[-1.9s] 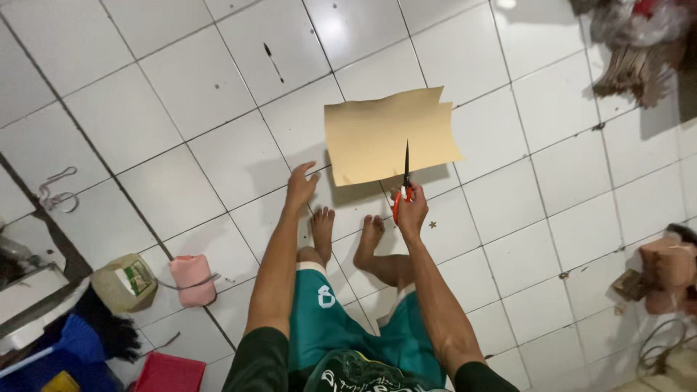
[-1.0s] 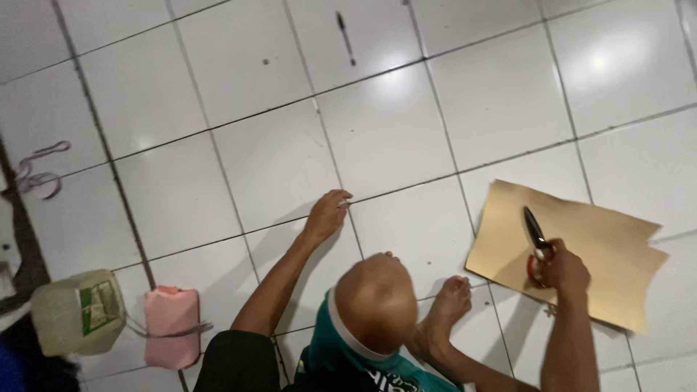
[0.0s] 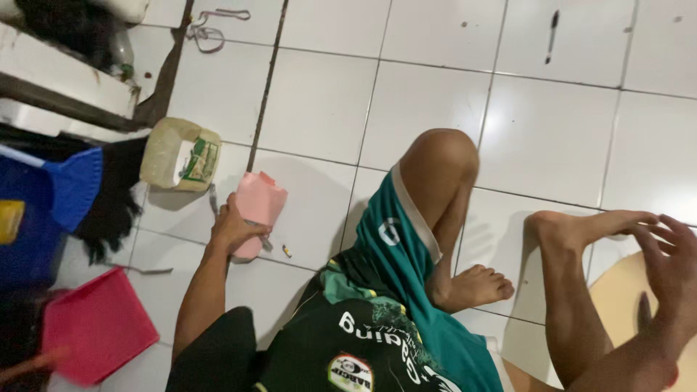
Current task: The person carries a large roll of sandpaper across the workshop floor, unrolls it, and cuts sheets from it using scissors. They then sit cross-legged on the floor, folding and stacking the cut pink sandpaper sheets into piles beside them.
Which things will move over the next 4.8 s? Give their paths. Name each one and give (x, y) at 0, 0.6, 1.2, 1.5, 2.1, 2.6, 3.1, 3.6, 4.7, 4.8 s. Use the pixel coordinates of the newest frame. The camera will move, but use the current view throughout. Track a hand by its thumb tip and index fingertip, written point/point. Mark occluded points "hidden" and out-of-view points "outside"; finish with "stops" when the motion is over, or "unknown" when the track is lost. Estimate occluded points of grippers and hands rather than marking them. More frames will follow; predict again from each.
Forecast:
red-handled scissors: (645, 318) (645, 318) (645, 318) (645, 318) (645, 318) (653, 344) (603, 238) (579, 228) (535, 241) (536, 240)
bundle of pink sheets: (256, 212) (582, 91) (556, 216) (546, 216) (543, 221) (555, 208) (554, 208) (549, 205) (554, 204) (555, 204)
gray tie strip: (253, 225) (563, 103) (563, 219) (555, 214) (561, 216) (572, 199) (569, 198) (565, 198) (570, 196) (571, 196)
left hand: (261, 211)/(239, 193) (564, 133)/(575, 57) (543, 232)/(527, 203) (543, 207)/(526, 197) (553, 221)/(554, 214) (566, 201)/(567, 196) (563, 196)/(561, 193) (566, 194)/(560, 193) (568, 191)/(562, 187) (569, 189)/(564, 185)
right hand: (628, 240)/(648, 230) (649, 163)/(631, 151) (556, 219)/(595, 224) (580, 219)/(589, 221) (597, 239)/(601, 237) (633, 332)/(665, 336) (583, 223)/(604, 221) (567, 215)/(564, 224) (556, 232)/(521, 240) (550, 235)/(521, 238)

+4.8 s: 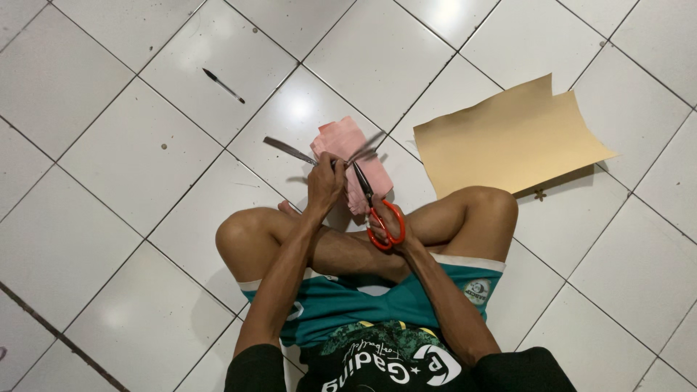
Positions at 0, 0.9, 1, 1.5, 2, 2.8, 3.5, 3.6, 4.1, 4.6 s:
red-handled scissors: (372, 203) (414, 141) (434, 138) (453, 143) stops
bundle of pink sheets: (354, 164) (361, 158) (361, 158) (356, 154) (387, 141) (379, 147) (361, 149) stops
gray tie strip: (346, 162) (335, 172) (342, 168) (343, 187) (355, 179) (333, 131) stops
left hand: (343, 154)/(339, 154) (325, 147)/(335, 152) (331, 142)/(339, 154) (331, 140)/(344, 160) (353, 155)/(344, 147) (387, 180)/(348, 142) (309, 149)/(296, 143) (300, 155)/(292, 151) (389, 183)/(379, 145) (402, 184)/(368, 147)
right hand: (373, 190)/(366, 211) (398, 141)/(416, 126) (422, 134)/(444, 114) (337, 189)/(370, 134) (381, 156)/(399, 135) (418, 140)/(410, 138) (429, 135)/(421, 139) (428, 137)/(422, 138) (427, 144)/(425, 147) (429, 143)/(429, 148)

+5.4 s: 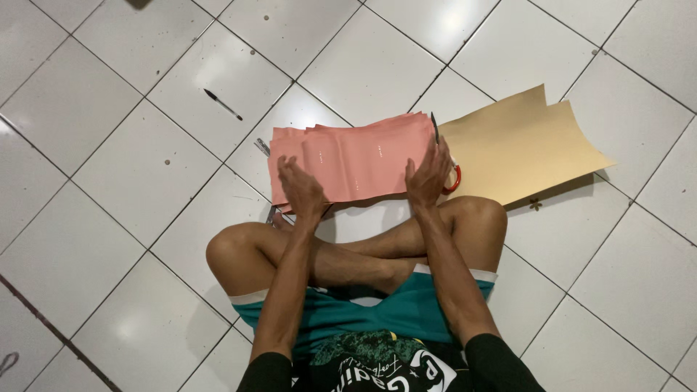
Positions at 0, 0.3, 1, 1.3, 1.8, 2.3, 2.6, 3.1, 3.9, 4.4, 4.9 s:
bundle of pink sheets: (353, 161) (353, 165) (365, 150) (377, 151) (375, 152) (373, 148) (376, 145) (399, 132) (393, 133) stops
pink sandpaper sheet: hidden hidden hidden hidden (363, 139) (294, 138) (266, 129) (277, 127) (283, 128) stops
left hand: (305, 164)/(293, 147) (353, 161)/(337, 133) (360, 158)/(332, 140) (355, 155)/(348, 144) (337, 151)/(331, 145) (319, 183)/(309, 150) (297, 178)/(281, 142) (296, 176)/(291, 144) (305, 182)/(298, 152) (306, 183)/(300, 154) (317, 161)/(286, 131)
right hand: (404, 150)/(435, 119) (359, 186)/(362, 149) (374, 135)/(399, 120) (395, 146)/(409, 138) (393, 161)/(400, 148) (322, 167)/(321, 135) (329, 164)/(332, 131) (339, 147)/(355, 116) (320, 182)/(321, 158) stops

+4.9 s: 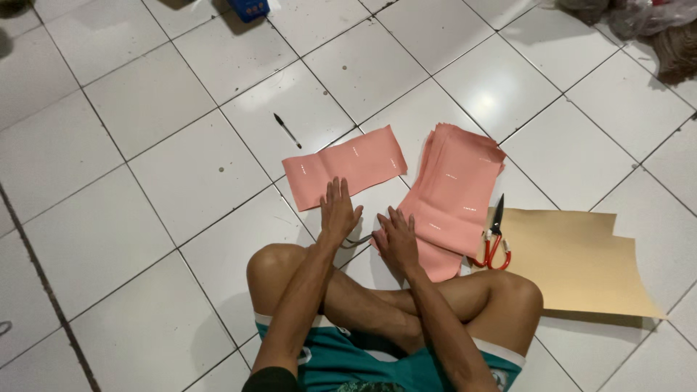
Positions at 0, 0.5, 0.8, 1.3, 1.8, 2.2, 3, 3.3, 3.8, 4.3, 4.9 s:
left hand: (364, 205)/(343, 171) (347, 209)/(329, 180) (340, 206)/(337, 194) (341, 210)/(335, 184) (342, 211)/(335, 186) stops

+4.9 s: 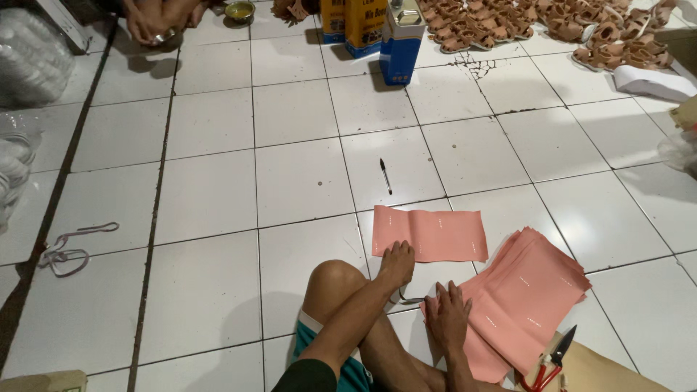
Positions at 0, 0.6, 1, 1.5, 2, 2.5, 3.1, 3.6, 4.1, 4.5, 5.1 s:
pink sandpaper sheet: (429, 234) (429, 234) (433, 238) (436, 239) (452, 239) stops
pink sandpaper sheet: hidden hidden hidden hidden (499, 302) (479, 298) (497, 277) (408, 188) (398, 210) (406, 213) (423, 232)
left hand: (406, 268)/(410, 248) (412, 268)/(419, 250) (417, 278)/(426, 250) (418, 281)/(424, 252) (467, 317)/(462, 312) (435, 285)/(432, 291) (440, 271)/(444, 269) (378, 207)/(376, 194) (369, 218)/(369, 214) (373, 220)/(376, 215) (424, 246)/(422, 217)
right hand: (425, 289)/(438, 272) (427, 292)/(440, 274) (441, 301)/(449, 289) (479, 337)/(510, 319) (465, 311)/(456, 298) (464, 314)/(444, 317) (503, 288)/(505, 289) (408, 275)/(424, 255) (432, 234)/(455, 218) (403, 214)/(411, 193) (480, 318)/(512, 302)

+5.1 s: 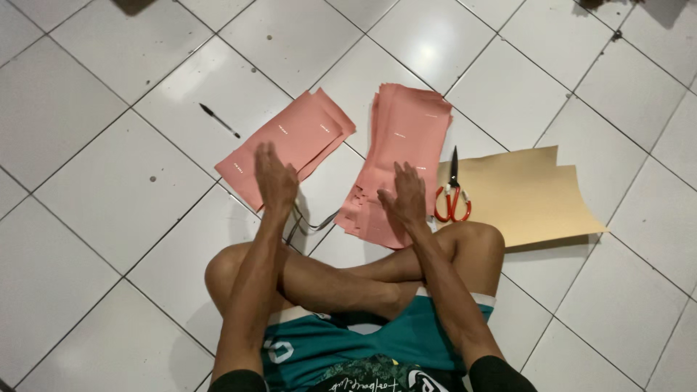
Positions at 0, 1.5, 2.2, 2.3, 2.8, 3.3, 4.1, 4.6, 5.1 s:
pink sandpaper sheet: hidden (287, 132) (273, 144) (273, 144) (273, 144) hidden hidden hidden hidden
pink sandpaper sheet: hidden hidden (371, 184) (369, 184) (355, 169) (277, 144) (277, 144) hidden hidden
pink sandpaper sheet: hidden hidden hidden hidden hidden hidden (367, 183) (278, 147) (273, 143)
left hand: (290, 160)/(267, 133) (250, 146)/(250, 145) (337, 197)/(320, 188) (334, 197)/(317, 191) (315, 171)/(311, 156) (267, 166)/(251, 159) (331, 193)/(327, 181) (245, 159)/(222, 155) (330, 193)/(316, 183)
right hand: (374, 190)/(390, 158) (370, 185)/(382, 165) (345, 203)/(346, 186) (347, 204)/(346, 189) (385, 173)/(395, 159) (386, 182)/(398, 161) (377, 176)/(392, 151) (399, 176)/(404, 157) (344, 210)/(344, 193)

